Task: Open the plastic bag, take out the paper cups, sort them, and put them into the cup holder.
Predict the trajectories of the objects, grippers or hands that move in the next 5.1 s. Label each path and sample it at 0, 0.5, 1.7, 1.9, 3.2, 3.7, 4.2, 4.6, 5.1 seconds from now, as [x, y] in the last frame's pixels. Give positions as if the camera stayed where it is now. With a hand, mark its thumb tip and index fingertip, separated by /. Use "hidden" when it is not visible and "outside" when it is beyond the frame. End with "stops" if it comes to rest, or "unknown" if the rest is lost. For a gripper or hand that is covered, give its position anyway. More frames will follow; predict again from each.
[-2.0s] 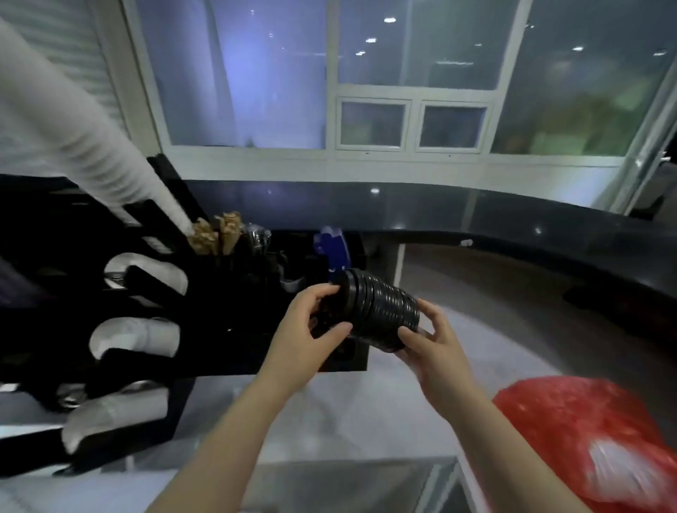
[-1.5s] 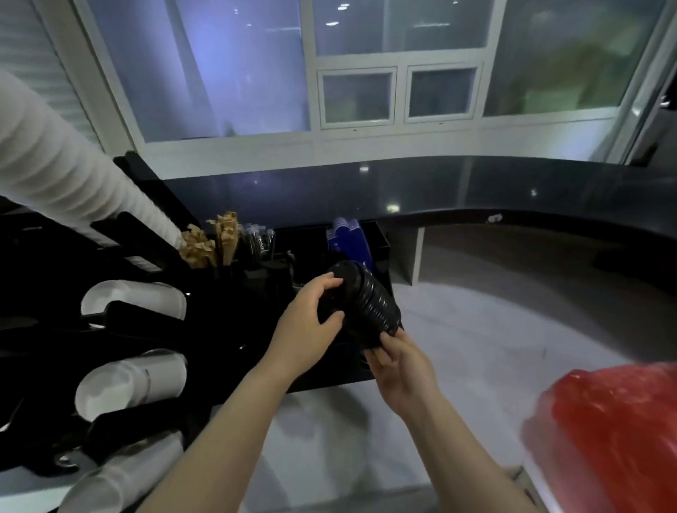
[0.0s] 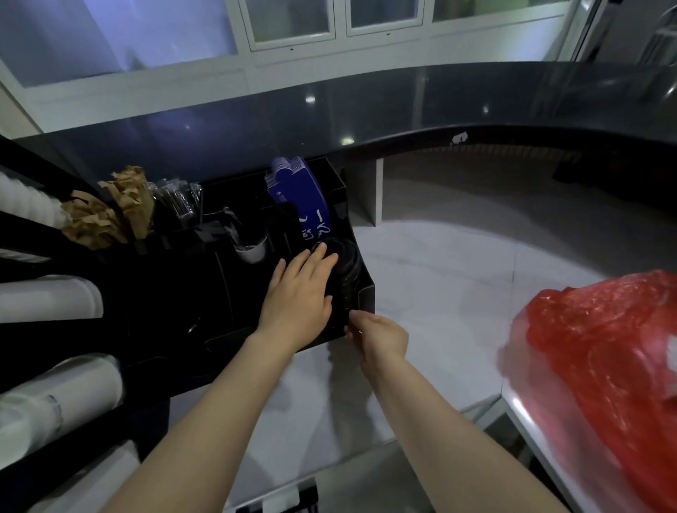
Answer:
stack of white cup lids: outside outside outside [661, 357] [667, 338] outside [663, 282] [523, 292] hidden
left hand: [328, 290]/[331, 245] [343, 297]/[339, 240] [674, 397]/[675, 314] [627, 388]/[656, 308] [625, 324]/[629, 296] outside/[672, 280] [646, 303]/[614, 263] [502, 338]/[485, 277] unknown
right hand: [347, 315]/[348, 316] [377, 330]/[372, 317] outside outside [676, 362]/outside outside outside [536, 336]/[555, 334] unknown

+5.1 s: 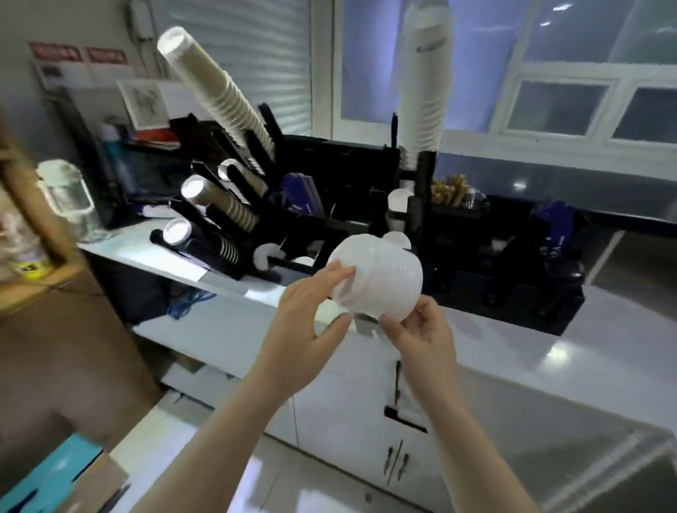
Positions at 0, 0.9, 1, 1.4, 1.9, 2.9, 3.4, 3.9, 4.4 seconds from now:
stack of white cup lids: [376, 277] [255, 238] [255, 236] [263, 240] [268, 241] [267, 242] [262, 245] [265, 251] [265, 251]
short stack of white cup lids: hidden hidden hidden hidden hidden hidden hidden [264, 227] [298, 241]
left hand: [350, 312]/[357, 264] [240, 261]/[243, 224] [237, 254]/[244, 219] [245, 246]/[255, 218] [251, 248]/[264, 225] [253, 263]/[258, 230] [248, 270]/[248, 236] [245, 276]/[241, 245] [259, 271]/[262, 238]
right hand: [379, 316]/[390, 303] [255, 254]/[259, 245] [254, 252]/[255, 246] [253, 253]/[250, 253] [256, 255]/[256, 258] [273, 236]/[273, 228] [255, 257]/[267, 232] [255, 239]/[269, 216] [285, 253]/[302, 223]

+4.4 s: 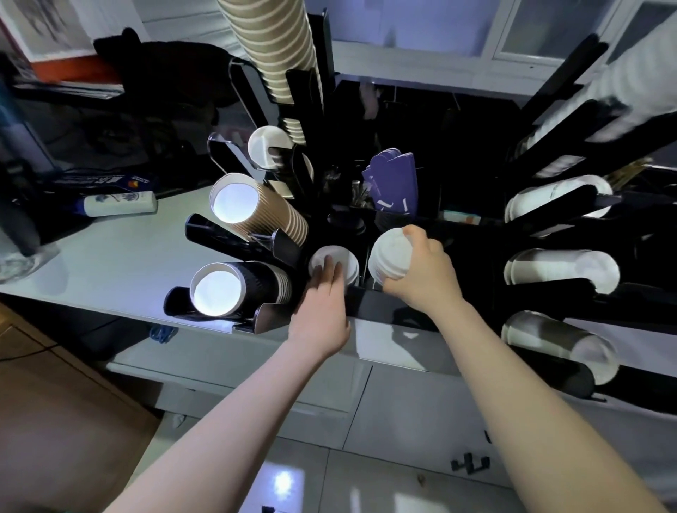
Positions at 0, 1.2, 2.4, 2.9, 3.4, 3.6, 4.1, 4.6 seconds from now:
short stack of white cup lids: [392, 257] [388, 272] stops
left hand: [344, 312]/[337, 258] [342, 318]/[339, 270] outside outside outside [676, 287]/[659, 240] [656, 302]/[639, 249] [657, 305]/[657, 248]
right hand: [385, 282]/[402, 231] [375, 305]/[383, 263] outside outside outside outside outside outside

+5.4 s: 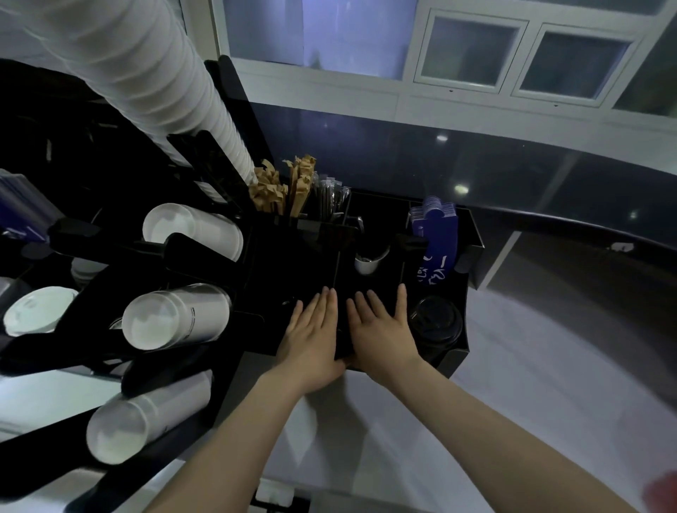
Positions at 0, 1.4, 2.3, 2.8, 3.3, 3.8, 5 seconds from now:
small bunch of black cup lids: hidden [425, 316] [357, 277] [292, 299] [290, 301] stops
left hand: [354, 348]/[328, 282] [349, 355]/[328, 283] [322, 343]/[290, 283] [297, 351]/[262, 292] [284, 355]/[272, 309] [289, 353]/[283, 306] [317, 354]/[309, 304]
right hand: [341, 345]/[348, 293] [424, 357]/[417, 292] [343, 310]/[364, 239] [282, 318]/[288, 267] [276, 317]/[280, 280] [297, 339]/[294, 304] [419, 342]/[422, 303]

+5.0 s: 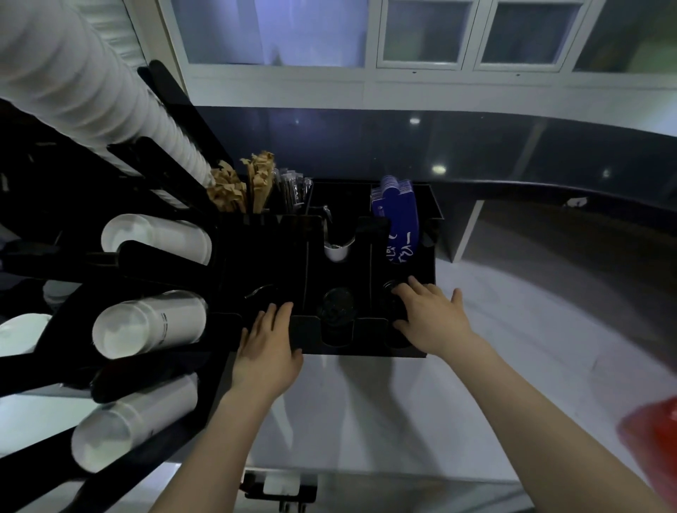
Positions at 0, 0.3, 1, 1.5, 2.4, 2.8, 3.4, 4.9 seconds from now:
small bunch of black cup lids: hidden [394, 297] [307, 270] [267, 294] [266, 291] [267, 296] hidden [266, 286]
left hand: [298, 343]/[285, 296] [299, 339]/[285, 288] [279, 344]/[241, 299] [268, 348]/[248, 298] [267, 338]/[242, 294] [265, 340]/[247, 297] [287, 326]/[280, 274] [274, 320]/[254, 257]
right hand: [396, 318]/[394, 281] [391, 320]/[389, 275] [301, 295]/[309, 246] [258, 309]/[255, 277] [261, 303]/[261, 274] [265, 312]/[266, 295] [323, 322]/[324, 284] [402, 321]/[389, 287]

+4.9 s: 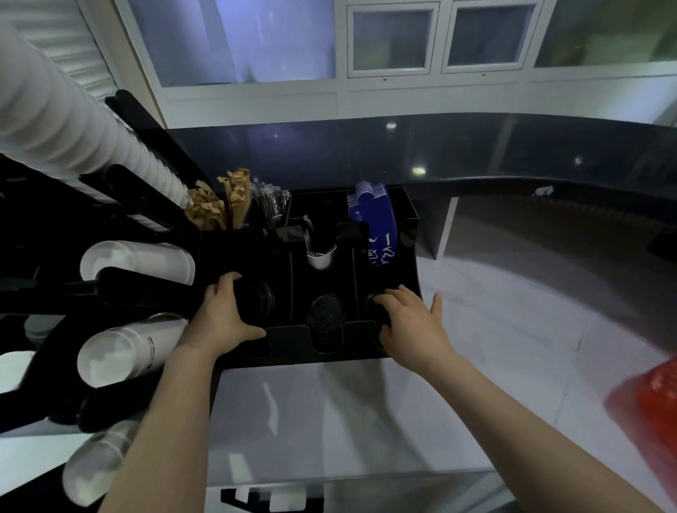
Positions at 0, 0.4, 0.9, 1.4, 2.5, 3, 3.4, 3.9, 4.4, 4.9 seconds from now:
small bunch of black cup lids: [253, 300] [250, 291] [347, 297] [360, 298] [382, 299] [382, 299] hidden hidden hidden hidden
tall stack of white paper cups: [69, 127] [69, 127] [69, 127] [69, 127] [69, 127] [69, 127] [69, 127] [69, 127] [69, 127] outside
left hand: [264, 333]/[238, 273] [263, 319]/[233, 265] [358, 334]/[335, 251] [348, 318]/[343, 251] [259, 339]/[256, 283] [263, 340]/[240, 290] [272, 332]/[250, 276] [150, 299]/[97, 211] outside outside
right hand: [389, 321]/[374, 289] [376, 312]/[362, 287] [341, 286]/[346, 263] [367, 325]/[373, 264] [387, 333]/[366, 297] [384, 326]/[374, 291] [379, 318]/[364, 280] [175, 277]/[155, 224] outside outside

